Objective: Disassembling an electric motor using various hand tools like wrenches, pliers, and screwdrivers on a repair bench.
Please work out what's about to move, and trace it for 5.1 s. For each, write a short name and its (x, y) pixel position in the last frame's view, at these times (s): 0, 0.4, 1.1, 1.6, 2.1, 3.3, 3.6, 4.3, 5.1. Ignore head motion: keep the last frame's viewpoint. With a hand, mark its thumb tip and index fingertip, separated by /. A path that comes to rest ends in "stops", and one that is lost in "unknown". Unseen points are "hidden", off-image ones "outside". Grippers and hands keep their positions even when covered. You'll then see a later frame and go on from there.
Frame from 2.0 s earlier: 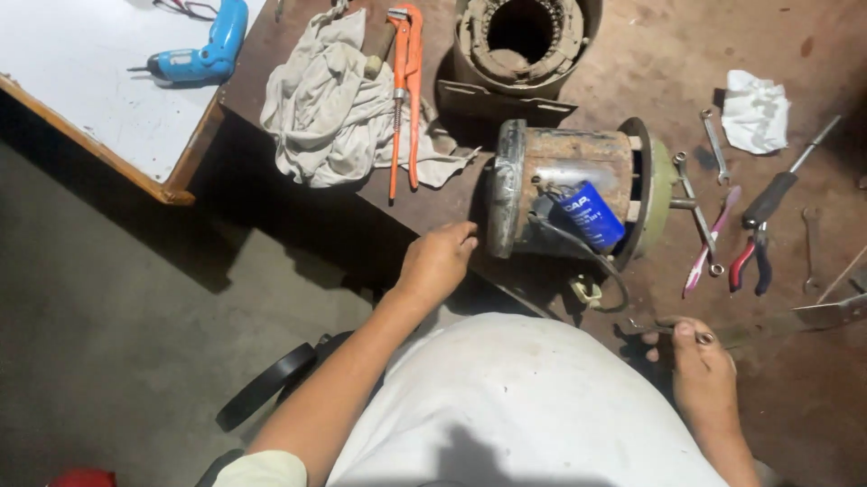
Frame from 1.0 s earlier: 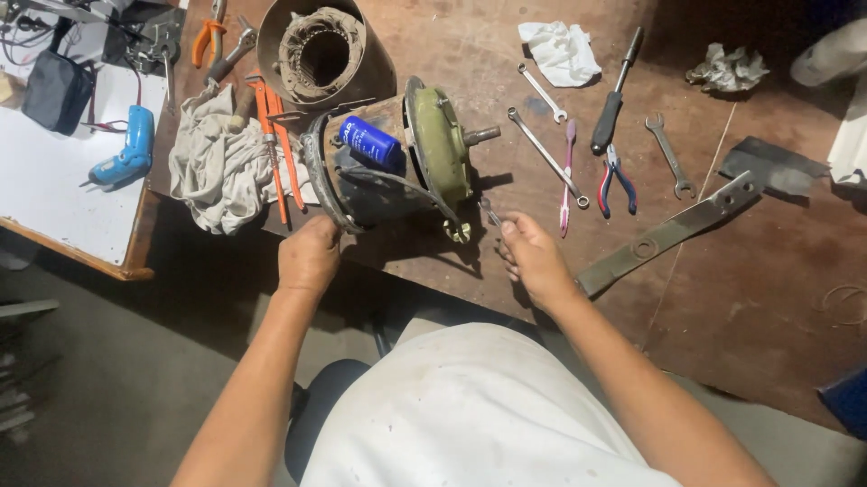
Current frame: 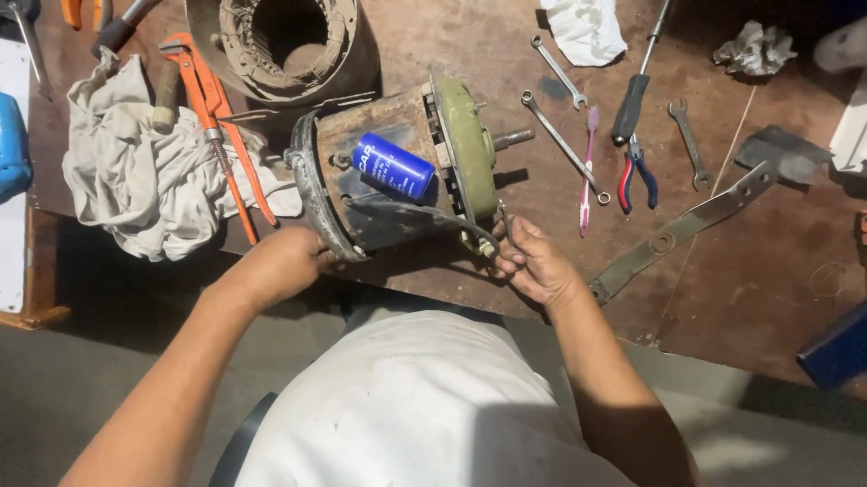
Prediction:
small combination wrench: (505, 223) (507, 226) (511, 217) (506, 223) (506, 224) (546, 191) (534, 244) (505, 218) (532, 246)
right hand: (514, 219)/(500, 234) (520, 220)/(506, 225) (517, 216)/(504, 219) (516, 226)/(503, 222) (517, 232)/(502, 231) (577, 205)/(579, 202) (540, 259)/(544, 235) (505, 222)/(499, 208) (526, 237)/(520, 243)

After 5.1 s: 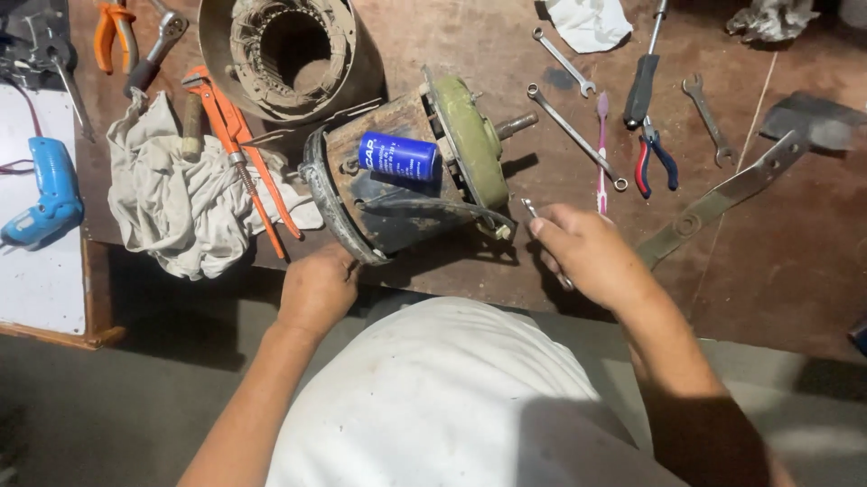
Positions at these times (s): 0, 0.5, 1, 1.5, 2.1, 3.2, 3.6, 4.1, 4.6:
small combination wrench: (545, 237) (516, 202) (519, 203) (537, 231) (515, 204) (521, 204) (549, 181) (558, 195) (558, 195)
long box-end wrench: (576, 137) (576, 137) (576, 137) (576, 137) (576, 137) (576, 137) (576, 137) (554, 107) (538, 216)
right hand: (537, 228)/(532, 234) (523, 209)/(514, 196) (525, 208)/(514, 204) (529, 207)/(534, 238) (512, 209)/(518, 204) (530, 219)/(523, 183) (559, 220)/(545, 179) (574, 138)/(582, 123) (541, 231)/(536, 199)

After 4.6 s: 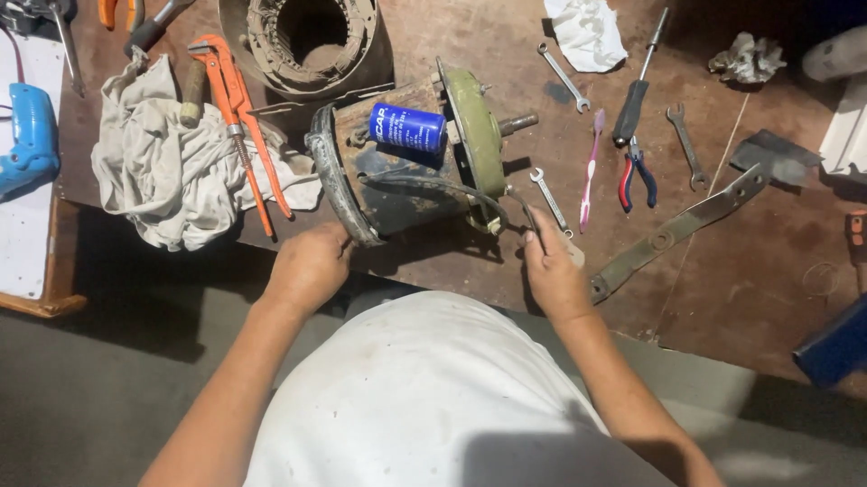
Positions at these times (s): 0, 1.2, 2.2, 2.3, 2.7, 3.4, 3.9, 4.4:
long box-end wrench: (530, 219) (528, 214) (603, 224) (597, 209) (611, 208) (639, 166) (558, 149) (539, 155)
left hand: (350, 238)/(347, 253) (366, 260)/(349, 249) (395, 246)/(354, 240) (395, 250)/(355, 242) (391, 248)/(361, 237) (332, 301)/(324, 295) (322, 316)/(318, 320) (325, 303)/(322, 307)
right hand: (532, 234)/(529, 203) (527, 228)/(525, 204) (563, 157)/(560, 161) (597, 138)/(576, 141) (628, 164)/(605, 170) (614, 179)/(616, 168) (576, 202)/(573, 185) (569, 244)/(579, 239)

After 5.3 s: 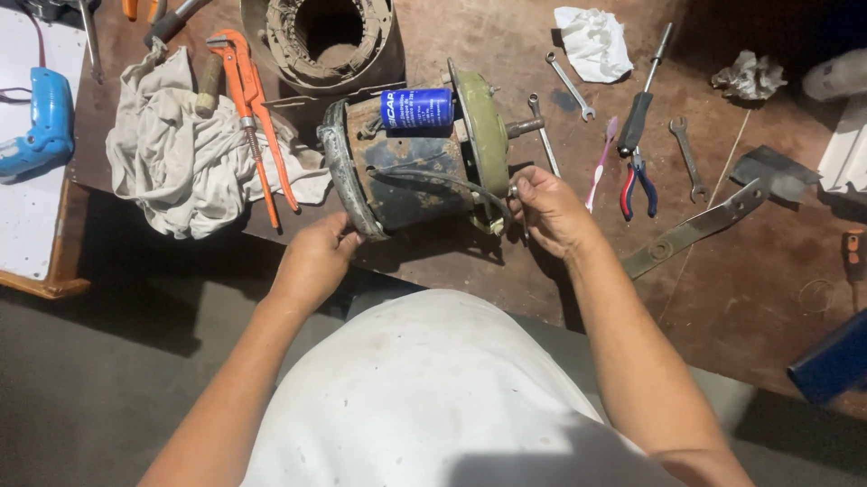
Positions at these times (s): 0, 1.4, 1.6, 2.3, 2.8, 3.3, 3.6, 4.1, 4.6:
small combination wrench: (516, 198) (541, 196) (518, 206) (536, 218) (536, 225) stops
off-white cloth rag: (184, 149) (184, 149) (184, 149) (184, 149) (173, 146) (205, 143) (214, 135) (210, 152) (187, 149)
left hand: (357, 232)/(359, 224) (362, 241)/(348, 247) (362, 239)/(352, 246) (329, 267)/(333, 264) (234, 177)/(214, 142) (236, 133)/(230, 138) (233, 160)/(237, 136) (192, 208)/(191, 172) (258, 180)/(243, 132)
right hand: (517, 177)/(515, 181) (551, 195)/(546, 202) (524, 214)/(528, 219) (543, 232)/(545, 200) (570, 223)/(586, 197) (508, 246)/(517, 214) (425, 248)/(441, 237) (373, 257)/(390, 245) (231, 200)/(261, 145)

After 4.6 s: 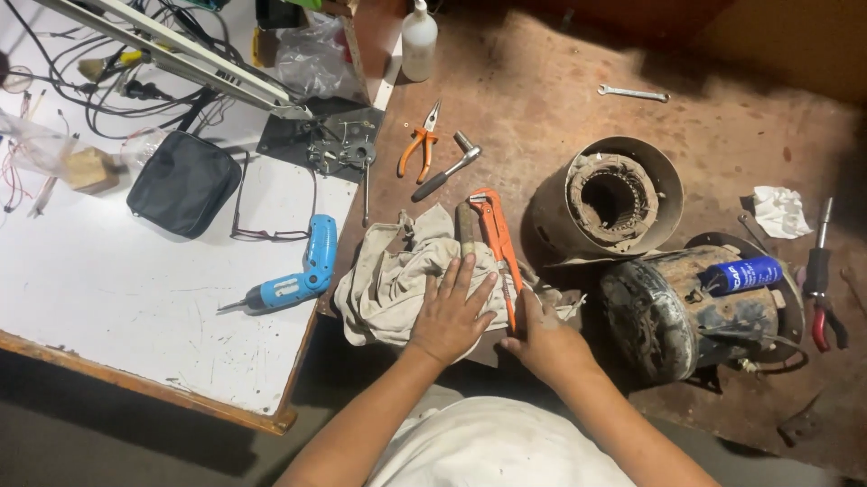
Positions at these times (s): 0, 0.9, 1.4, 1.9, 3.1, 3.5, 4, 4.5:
orange pipe wrench: (500, 253) (530, 304) (638, 378) (623, 417) (650, 434) (634, 426) (615, 431) (609, 430)
left hand: (495, 314)/(496, 273) (522, 288)/(536, 284) (680, 433)/(666, 398) (638, 424)/(610, 395) (677, 442)/(647, 399) (619, 419)/(620, 422) (601, 431)/(622, 443) (591, 434)/(618, 449)
right hand: (510, 340)/(527, 288) (580, 383)/(560, 377) (712, 468)/(677, 445) outside outside outside (664, 473)/(642, 473) (644, 459)/(644, 479)

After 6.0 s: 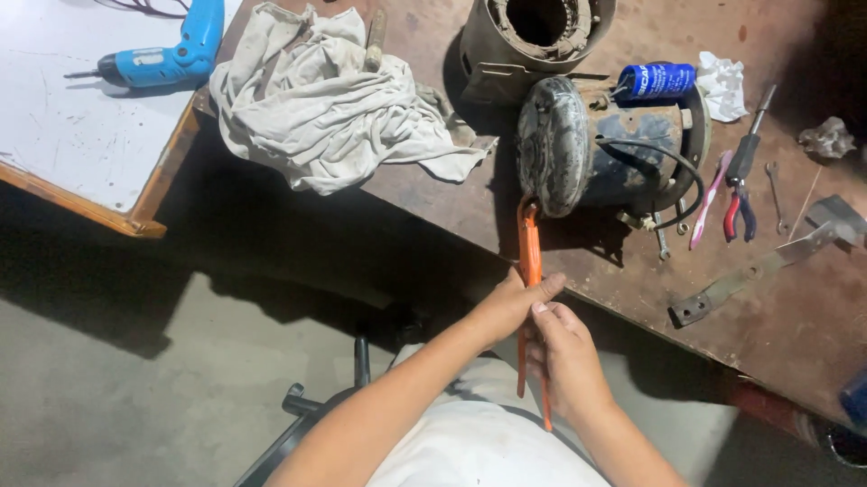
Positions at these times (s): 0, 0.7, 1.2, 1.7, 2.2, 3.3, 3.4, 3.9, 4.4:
small combination wrench: (660, 237) (660, 237) (660, 237) (660, 237) (648, 208) (648, 198) (644, 200) (683, 197) (666, 203)
orange pipe wrench: (531, 277) (535, 288) (551, 292) (548, 291) (541, 292) stops
left hand: (561, 276)/(546, 279) (576, 328)/(544, 327) (575, 346)/(567, 344) (580, 376)/(558, 345) (574, 376)/(554, 344) (579, 375)/(550, 338) stops
right hand: (537, 307)/(535, 321) (522, 387)/(518, 395) (562, 432)/(554, 418) (637, 353)/(635, 349) (660, 230)/(654, 225) (676, 216)/(648, 201) (647, 224)/(642, 200) (692, 214)/(680, 217) (671, 220)/(673, 219)

